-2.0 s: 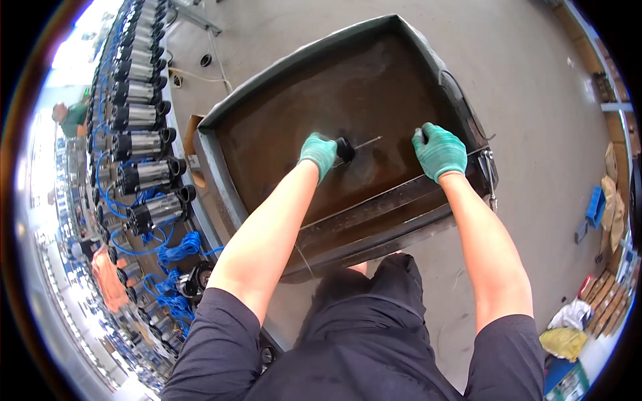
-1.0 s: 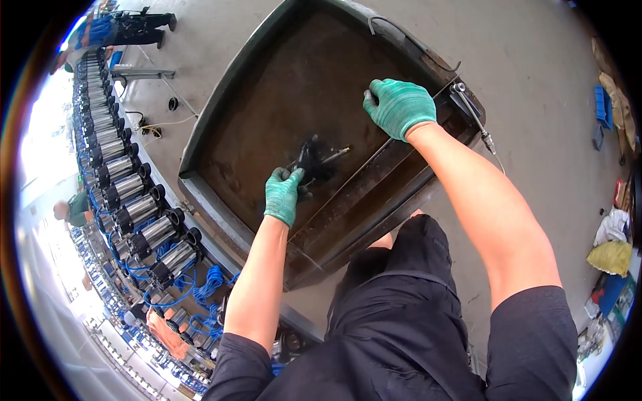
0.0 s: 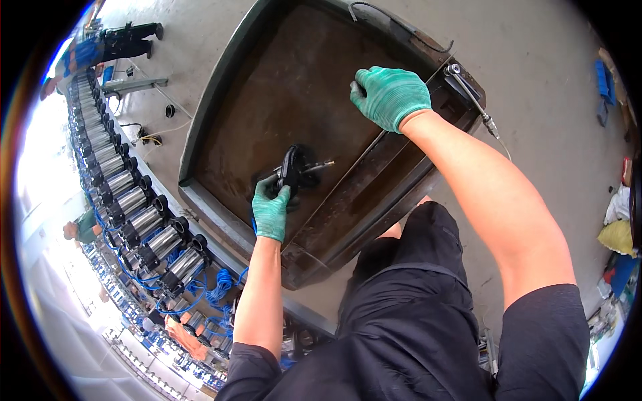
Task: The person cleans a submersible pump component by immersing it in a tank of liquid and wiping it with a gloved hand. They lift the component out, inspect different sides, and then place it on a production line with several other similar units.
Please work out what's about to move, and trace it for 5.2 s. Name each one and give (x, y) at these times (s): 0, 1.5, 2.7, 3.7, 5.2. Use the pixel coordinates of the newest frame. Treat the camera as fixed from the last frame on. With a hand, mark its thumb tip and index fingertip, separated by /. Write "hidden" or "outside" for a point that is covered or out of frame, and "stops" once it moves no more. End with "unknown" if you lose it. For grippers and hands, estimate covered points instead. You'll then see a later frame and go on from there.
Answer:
steel and black submersible pump with blue cable: (292, 171) (280, 178) (323, 254) (332, 237) (337, 235)
socket driver tool with metal shaft: hidden hidden (283, 306) (293, 282) (299, 276)
left hand: (286, 188)/(278, 177) (263, 191)/(254, 197) (358, 235)/(344, 242) (290, 265)/(289, 259) (291, 254)/(306, 256)
right hand: (357, 85)/(367, 86) (356, 83)/(368, 84) (379, 190)/(385, 188) (337, 217)/(332, 208) (341, 210)/(341, 205)

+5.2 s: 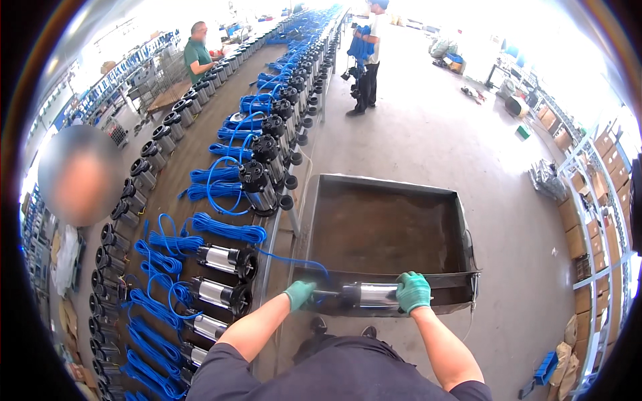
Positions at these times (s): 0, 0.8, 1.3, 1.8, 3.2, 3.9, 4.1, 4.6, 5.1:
socket driver tool with metal shaft: (319, 294) (320, 290) (318, 290) (297, 277) (425, 301) stops
left hand: (316, 282)/(316, 294) (316, 290)/(318, 283) (309, 288)/(310, 290) (286, 268)/(288, 281) (340, 298)/(326, 280) stops
right hand: (400, 283)/(400, 283) (402, 282)/(402, 279) (401, 282)/(401, 279) (401, 282)/(401, 279) (420, 284)/(419, 302) (417, 293)/(419, 303) (424, 287)/(418, 289) (420, 303)/(414, 292) (419, 293)/(414, 288)

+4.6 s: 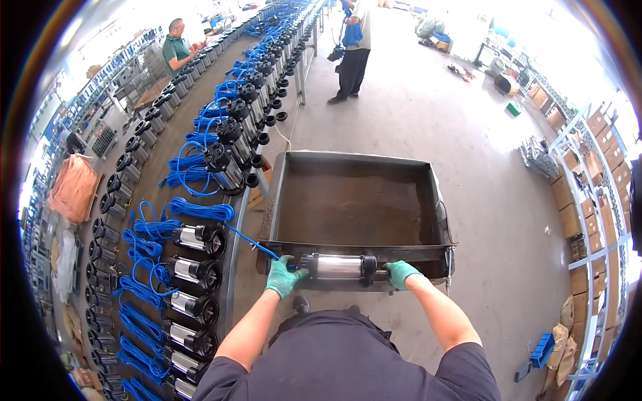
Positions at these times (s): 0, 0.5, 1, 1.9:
socket driver tool with metal shaft: (386, 273) (389, 274) (423, 262) (262, 245)
left hand: (309, 273)/(293, 258) (305, 274)/(290, 258) (299, 274)/(286, 259) (263, 238)/(265, 232)
right hand: (390, 280)/(385, 268) (388, 268)/(382, 264) (418, 270)/(419, 272) (380, 263)/(386, 253)

